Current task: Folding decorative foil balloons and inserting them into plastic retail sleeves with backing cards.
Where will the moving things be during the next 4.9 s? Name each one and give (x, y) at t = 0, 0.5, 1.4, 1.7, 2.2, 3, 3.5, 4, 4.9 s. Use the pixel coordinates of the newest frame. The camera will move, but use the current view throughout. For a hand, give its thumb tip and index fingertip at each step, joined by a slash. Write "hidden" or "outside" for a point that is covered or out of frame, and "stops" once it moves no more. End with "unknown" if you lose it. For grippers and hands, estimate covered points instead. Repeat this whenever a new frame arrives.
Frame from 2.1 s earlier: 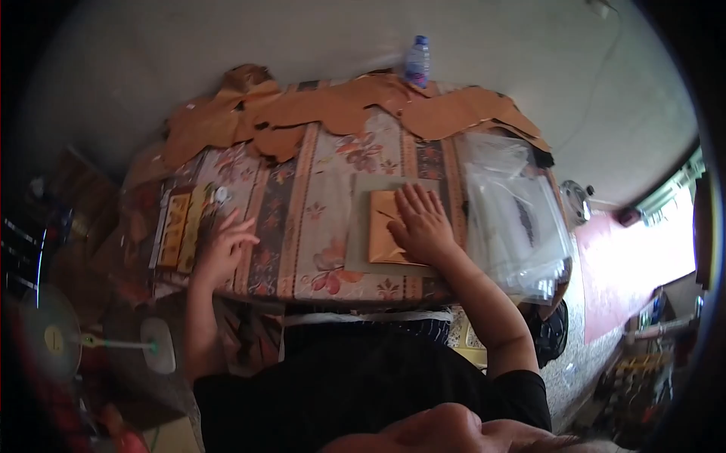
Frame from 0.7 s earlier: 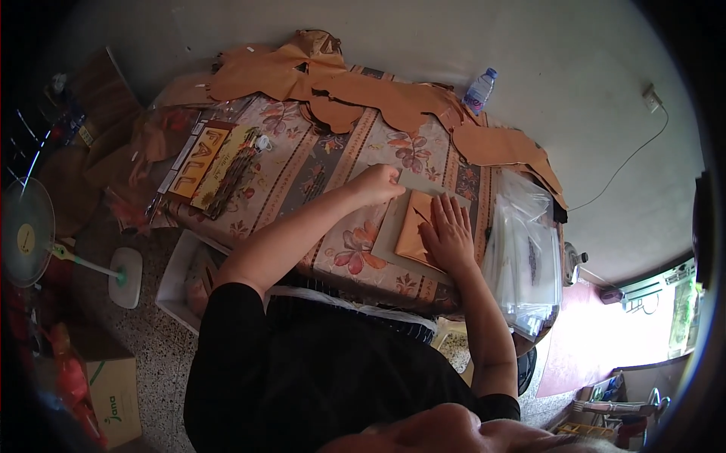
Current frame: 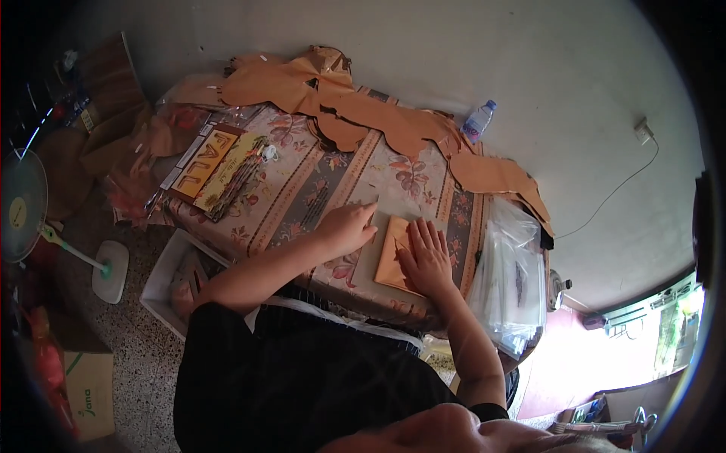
left hand: (375, 228)/(373, 214) (363, 229)/(362, 213) (366, 243)/(369, 231) (366, 245)/(371, 231) (352, 258)/(363, 237) (376, 274)/(382, 252) (388, 255)/(387, 220) (391, 270)/(393, 224) (396, 275)/(396, 223)

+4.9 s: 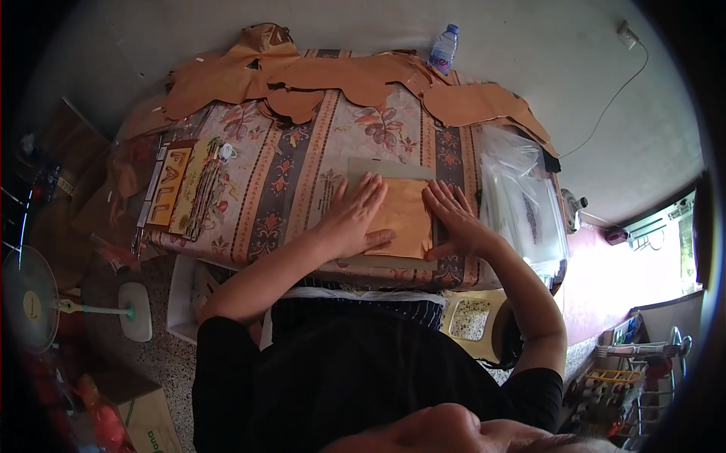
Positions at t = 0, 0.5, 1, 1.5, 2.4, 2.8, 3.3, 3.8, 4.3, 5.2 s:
folded copper foil balloon with backing card in clear sleeve: (394, 216) (354, 204) (340, 210) (350, 186) (347, 185) (347, 183) (348, 182) (339, 187) (346, 188) (348, 187)
left hand: (393, 237)/(379, 180) (402, 230)/(391, 179) (391, 252)/(384, 210) (355, 252)/(361, 226) (368, 265)/(374, 243) (370, 259)/(377, 240) (328, 145)/(320, 135) (323, 140)/(316, 148) (326, 148)/(316, 148) (352, 229)/(354, 195)
right hand: (429, 261)/(428, 187) (379, 255)/(388, 184) (406, 205)/(400, 173) (413, 230)/(420, 221) (378, 229)/(380, 224) (379, 226)/(383, 221) (371, 222)/(379, 219) (371, 224)/(377, 220) (374, 224)/(380, 221) (393, 221)/(393, 211)

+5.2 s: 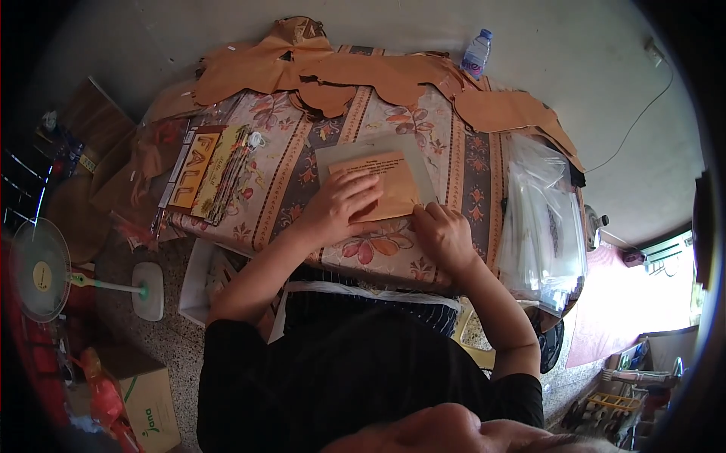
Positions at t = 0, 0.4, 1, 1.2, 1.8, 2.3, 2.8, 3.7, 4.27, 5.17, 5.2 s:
left hand: (376, 228)/(381, 194) (387, 269)/(395, 248) (385, 268)/(395, 245) (392, 249)/(397, 237) (405, 202)/(404, 187) (406, 209)/(404, 191) (408, 204)/(405, 191) (407, 200)/(405, 190) (407, 199)/(405, 189) (407, 207)/(413, 194) (407, 207)/(414, 193)
right hand: (418, 222)/(418, 213) (411, 226)/(414, 222) (410, 245)/(408, 237) (458, 232)/(459, 229) (539, 177)/(536, 174) (533, 174)/(532, 175) (527, 175)/(531, 175) (459, 240)/(462, 237) (451, 238)/(452, 233) (431, 207)/(434, 205) (431, 207)/(434, 205)

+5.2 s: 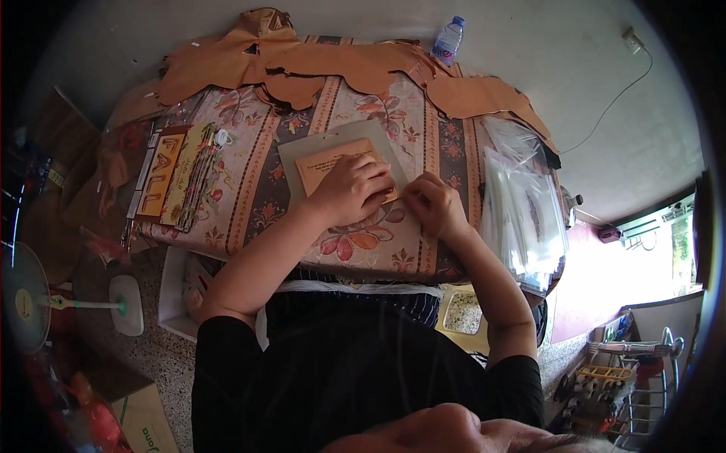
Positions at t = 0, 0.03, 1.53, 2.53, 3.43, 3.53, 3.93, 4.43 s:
folded copper foil balloon with backing card in clear sleeve: (341, 174) (341, 174) (345, 176) (348, 190) (345, 201) stops
left hand: (382, 198)/(388, 185) (382, 198)/(388, 183) (325, 211)/(331, 185) (322, 259)/(325, 231) (308, 249)/(309, 244) (309, 245)/(309, 241) (308, 240)/(303, 238) (301, 240)/(297, 232)
right hand: (407, 196)/(410, 194) (407, 196)/(409, 194) (354, 238)/(350, 230) (448, 242)/(453, 237) (415, 230)/(415, 225) (414, 226)/(415, 223) (406, 219)/(409, 216) (409, 212)/(412, 204)

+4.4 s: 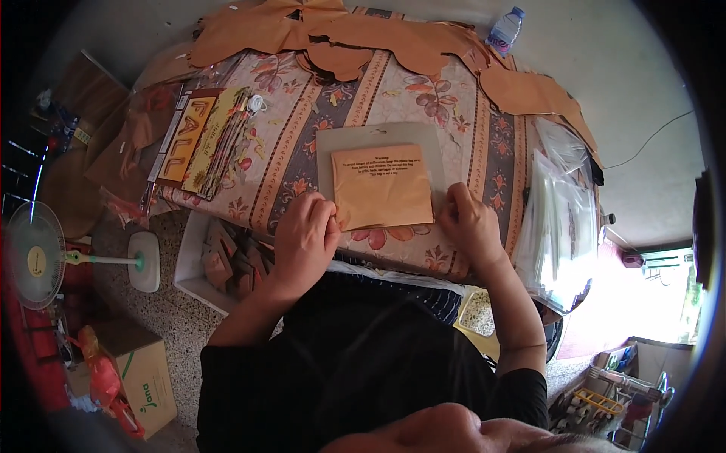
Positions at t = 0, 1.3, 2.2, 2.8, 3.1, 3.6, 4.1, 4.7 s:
folded copper foil balloon with backing card in clear sleeve: (380, 182) (366, 205) (373, 198) (362, 214) (261, 231) (249, 301) (222, 255) (203, 257)
left hand: (332, 220)/(329, 212) (320, 254)/(316, 256) (321, 244)/(324, 245) (303, 257)/(308, 253) (236, 269)/(243, 264) (241, 315)/(244, 315) (227, 286)/(228, 283) (281, 256)/(289, 259)
right hand: (449, 206)/(453, 199) (435, 216)/(439, 211) (447, 131)/(441, 128) (450, 133)/(432, 146) (441, 136)/(423, 144) (436, 143)/(422, 150) (436, 144)/(423, 151) (416, 155)/(408, 162)

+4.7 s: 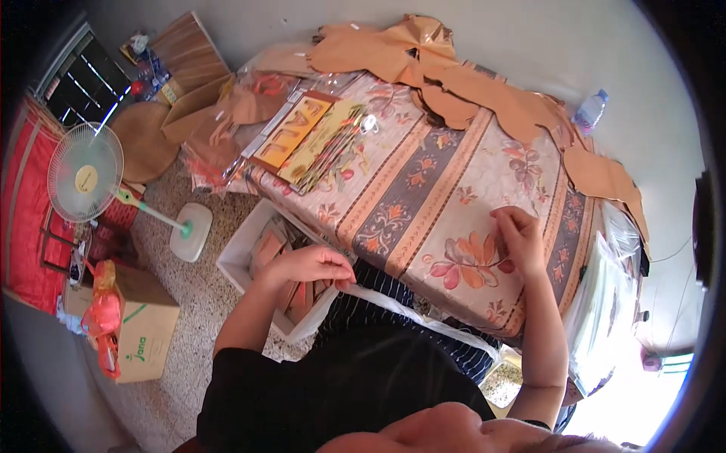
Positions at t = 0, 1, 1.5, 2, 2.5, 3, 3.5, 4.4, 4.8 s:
copper foil letter A balloon: (397, 57) (396, 55) (404, 57) (452, 100) (492, 171) (461, 181) (458, 205) (471, 219) (463, 215)
left hand: (348, 270)/(353, 275) (427, 101)/(424, 95) (415, 85)/(409, 83) (481, 201)/(483, 192) (487, 209)/(490, 188) (396, 230)/(395, 213) (422, 215)/(433, 190) (478, 184)/(481, 169) (483, 192)/(487, 174)
right hand: (500, 213)/(492, 217) (485, 219)/(484, 217) (484, 216)/(485, 213) (529, 188)/(507, 189) (514, 208)/(514, 195) (523, 217)/(525, 215) (503, 232)/(509, 221) (472, 110)/(475, 100) (463, 101)/(468, 99)

